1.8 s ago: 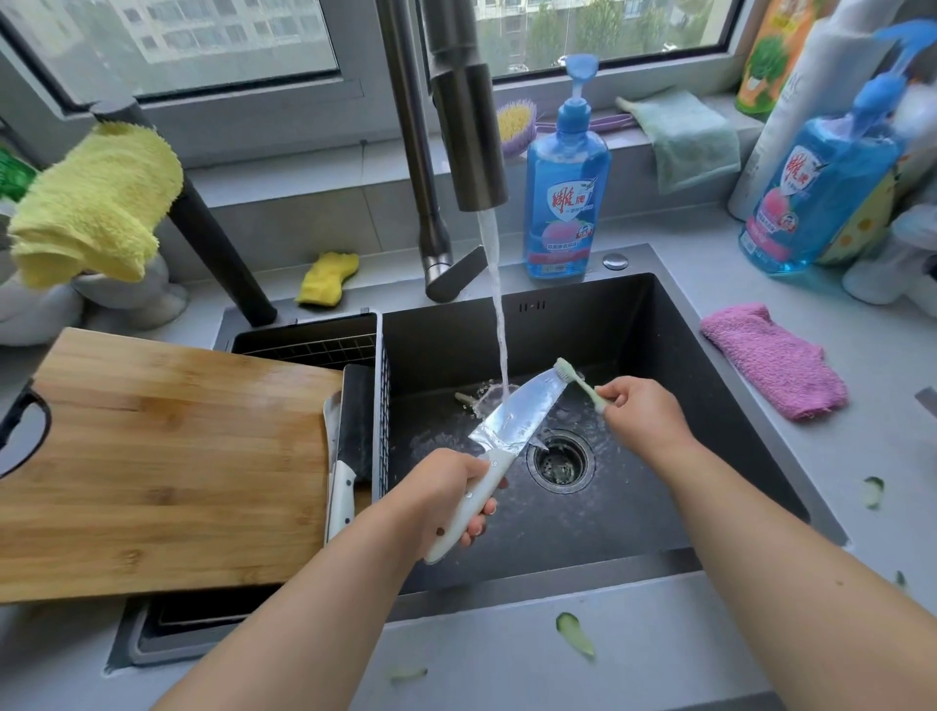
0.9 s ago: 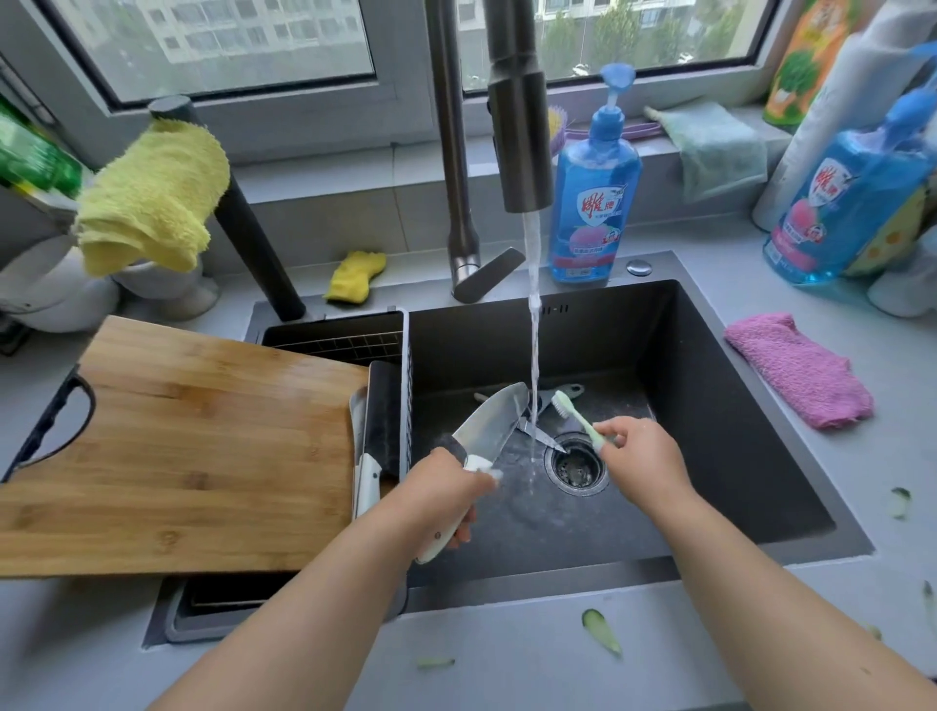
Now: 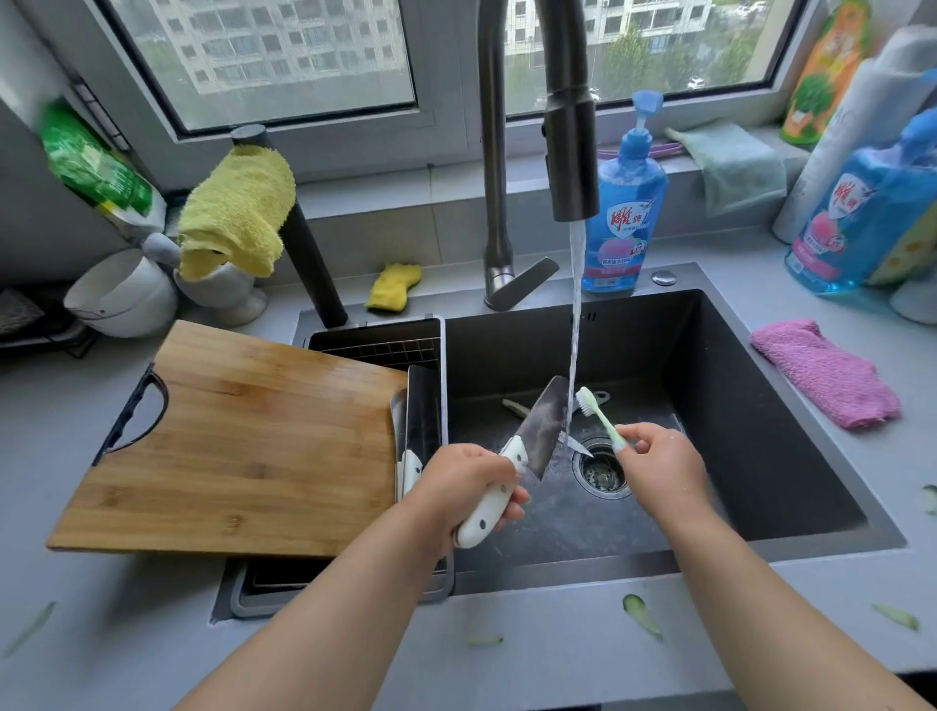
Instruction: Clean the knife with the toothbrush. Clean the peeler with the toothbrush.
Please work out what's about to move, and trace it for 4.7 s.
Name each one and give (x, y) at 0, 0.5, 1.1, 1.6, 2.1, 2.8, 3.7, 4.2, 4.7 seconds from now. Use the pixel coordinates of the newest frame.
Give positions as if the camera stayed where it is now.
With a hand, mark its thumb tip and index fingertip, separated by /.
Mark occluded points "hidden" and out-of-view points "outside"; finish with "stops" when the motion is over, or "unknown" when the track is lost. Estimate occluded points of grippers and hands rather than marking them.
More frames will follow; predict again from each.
white-handled chef's knife: (523, 452) (366, 431) (383, 434) (389, 439) stops
light green toothbrush: (609, 425) (575, 426) (584, 423) (619, 424) (616, 420) (637, 415) (611, 450) stops
small paring knife: (565, 438) (565, 438) (565, 438) (565, 438) (577, 403) (606, 446) (577, 433) (583, 435) (578, 425)
left hand: (513, 478)/(514, 479) (361, 450)/(357, 445) (357, 439)/(361, 440) (562, 406)/(569, 421) (542, 413)/(547, 410) (573, 485)/(563, 470) (551, 467)/(532, 459) (556, 463)/(538, 462) (534, 440)/(550, 473)
right hand: (618, 439)/(610, 432) (591, 444)/(579, 430) (598, 438)/(587, 428) (628, 433)/(621, 424) (624, 426)/(615, 419) (645, 421)/(637, 413) (628, 458)/(613, 447) (629, 454)/(614, 443) (622, 453)/(611, 441)

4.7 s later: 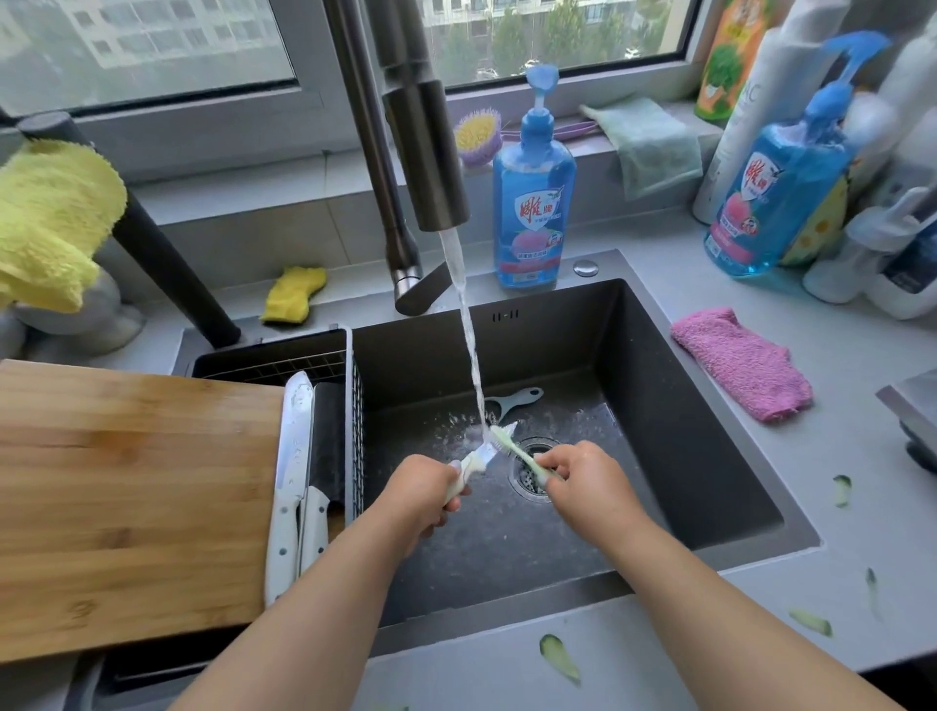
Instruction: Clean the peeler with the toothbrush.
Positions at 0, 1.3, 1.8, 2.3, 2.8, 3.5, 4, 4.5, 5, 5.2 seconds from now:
light green toothbrush: (531, 462) (513, 475) (511, 475) (545, 451) (513, 455) (537, 455) (540, 432) (504, 440) (529, 469) (558, 455)
small paring knife: (474, 462) (469, 468) (465, 468) (452, 459) (304, 429) (297, 468) (293, 492) stops
light blue peeler: (511, 400) (511, 400) (511, 400) (511, 400) (511, 400) (511, 400) (511, 400) (511, 400) (476, 456) (506, 473)
left hand: (451, 462)/(468, 497) (442, 469)/(462, 505) (454, 465)/(441, 479) (430, 474)/(430, 454) (272, 450)/(288, 500) (352, 405)/(364, 425) (466, 432)/(475, 439) (467, 443)/(483, 452) (474, 465)/(482, 466) (490, 484)/(500, 475)
right hand: (543, 468)/(533, 455) (526, 482)/(515, 469) (523, 478)/(513, 462) (567, 461)/(553, 447) (528, 463)/(518, 455) (553, 463)/(543, 452) (560, 447)/(552, 449) (520, 437)/(520, 439) (538, 463)/(536, 464) (594, 462)/(573, 471)

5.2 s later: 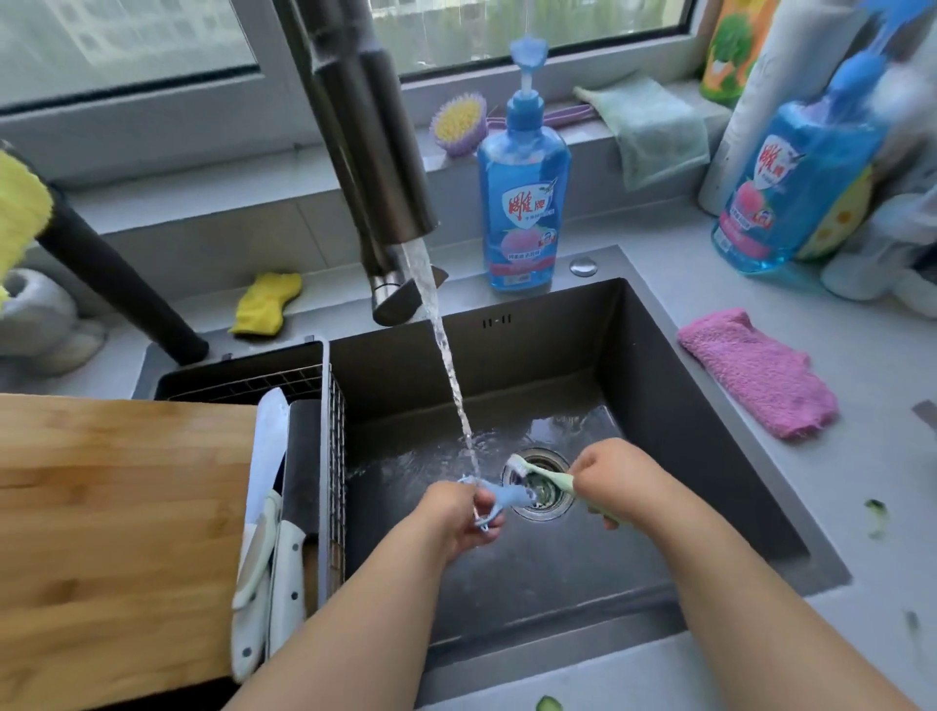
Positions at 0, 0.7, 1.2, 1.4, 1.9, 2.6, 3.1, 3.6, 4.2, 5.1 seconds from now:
light green toothbrush: (556, 478) (514, 482) (522, 480) (507, 491) (520, 489) (518, 506) (532, 487) (509, 470) (536, 447) (521, 483)
light blue peeler: (499, 497) (486, 468) (472, 467) (478, 465) (469, 471) (484, 470) (487, 485) (457, 471) (461, 476) (421, 474)
left hand: (483, 509)/(493, 499) (447, 462)/(475, 465) (432, 462)/(465, 466) (434, 456)/(470, 456) (441, 430)/(473, 453) (466, 507)/(481, 488) (460, 518)/(474, 494) (480, 497)/(469, 462) (431, 466)/(439, 469) (393, 455)/(388, 452)
right hand: (595, 486)/(573, 495) (526, 496)/(518, 467) (537, 493)/(522, 471) (520, 498)/(506, 472) (531, 495)/(524, 466) (531, 512)/(518, 489) (551, 494)/(539, 484) (489, 488)/(493, 490) (516, 472)/(518, 462) (529, 484)/(525, 471)

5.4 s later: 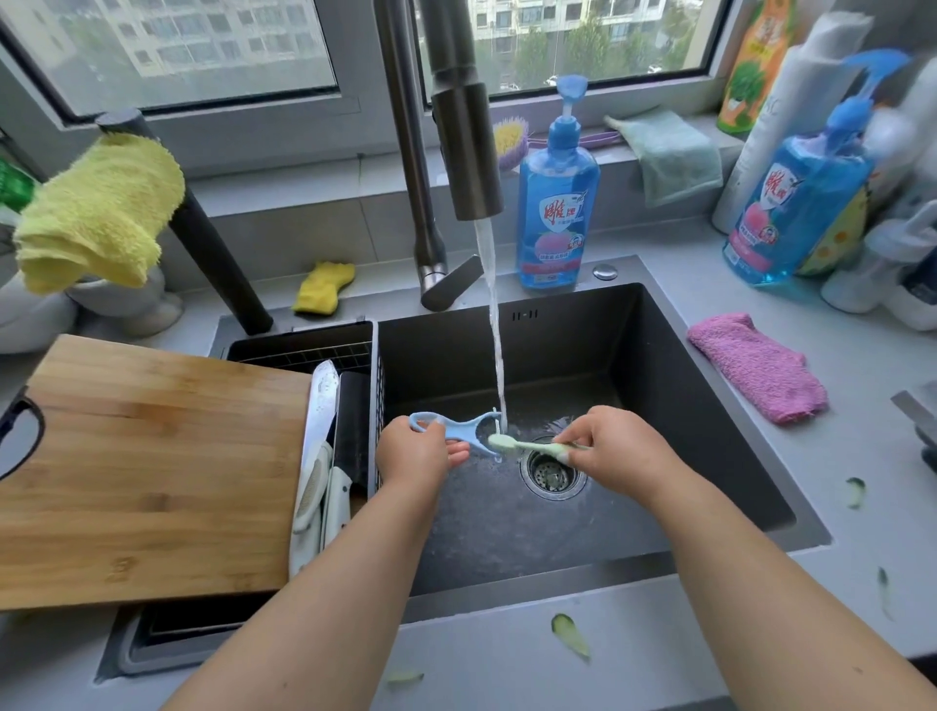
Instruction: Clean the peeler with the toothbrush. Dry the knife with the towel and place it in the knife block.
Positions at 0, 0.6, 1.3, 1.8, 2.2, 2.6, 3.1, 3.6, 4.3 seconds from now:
light green toothbrush: (545, 447) (550, 442) (545, 445) (531, 446) (521, 421) (497, 417) (500, 402) (538, 392) (596, 345)
light blue peeler: (460, 430) (472, 431) (481, 437) (477, 446) (442, 418) (324, 410) hidden hidden (365, 431)
metal faucet lever: (452, 283) (452, 283) (452, 283) (452, 283) (452, 283) (452, 283) (452, 283) (475, 256) (456, 279)
left hand: (434, 422)/(429, 422) (448, 423)/(452, 414) (475, 454)/(472, 426) (464, 455)/(461, 432) (436, 422)/(421, 408) (324, 432)/(305, 423) (368, 386)/(375, 362) (467, 244)/(473, 242) (491, 373)/(495, 374)
right hand: (556, 445)/(552, 440) (561, 448)/(557, 456) (561, 452)/(558, 466) (549, 450)/(550, 469) (542, 430)/(535, 432) (518, 422)/(511, 427) (524, 413)/(514, 418) (554, 420)/(546, 396) (600, 383)/(597, 353)

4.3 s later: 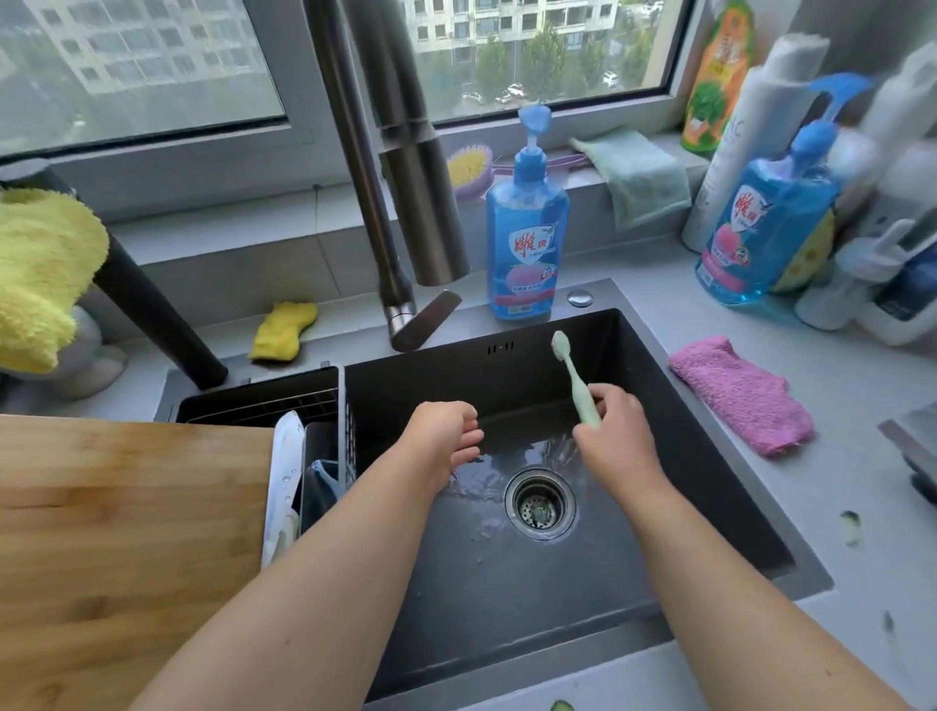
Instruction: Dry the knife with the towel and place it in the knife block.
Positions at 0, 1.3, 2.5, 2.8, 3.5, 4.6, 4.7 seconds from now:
light green toothbrush: (580, 387) (599, 342) (571, 544) (543, 506) (663, 298) (659, 315) (659, 315)
left hand: (470, 419)/(475, 418) (444, 494)/(443, 486) (512, 507)/(512, 498) (493, 480)/(502, 478) (476, 455)/(488, 448) (390, 413)/(359, 410) (276, 390)/(236, 402)
right hand: (586, 425)/(580, 391) (501, 486)/(490, 486) (568, 498)/(557, 498) (573, 477)/(560, 475) (662, 311)/(681, 317) (461, 458)/(467, 439) (438, 462)/(442, 450)

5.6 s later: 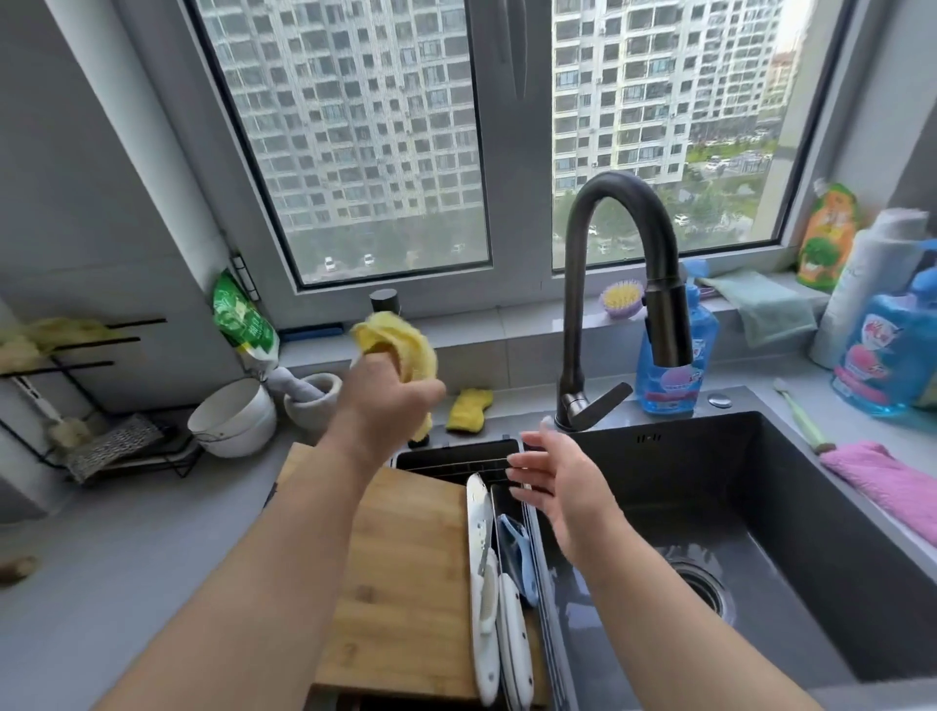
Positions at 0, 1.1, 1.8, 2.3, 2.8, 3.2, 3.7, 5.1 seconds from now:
yellow towel: (398, 356) (596, 523) (634, 542) (637, 538) (603, 514) (508, 463) (579, 420) (578, 404)
white-handled cleaver: (505, 572) (505, 572) (506, 559) (499, 545) (465, 512) (483, 495) (522, 502) (520, 502)
left hand: (434, 391)/(419, 397) (520, 474)/(522, 483) (519, 606)/(509, 600) (509, 586)/(499, 586) (456, 561)/(444, 552) (481, 545)/(479, 536) (503, 570)/(495, 562) (481, 560)/(477, 607)
right hand: (541, 422)/(518, 441) (633, 491)/(587, 473) (710, 514)/(635, 494) (711, 514)/(638, 494) (641, 475)/(602, 478) (488, 482)/(482, 453) (564, 429)/(584, 412) (565, 411)/(570, 406)

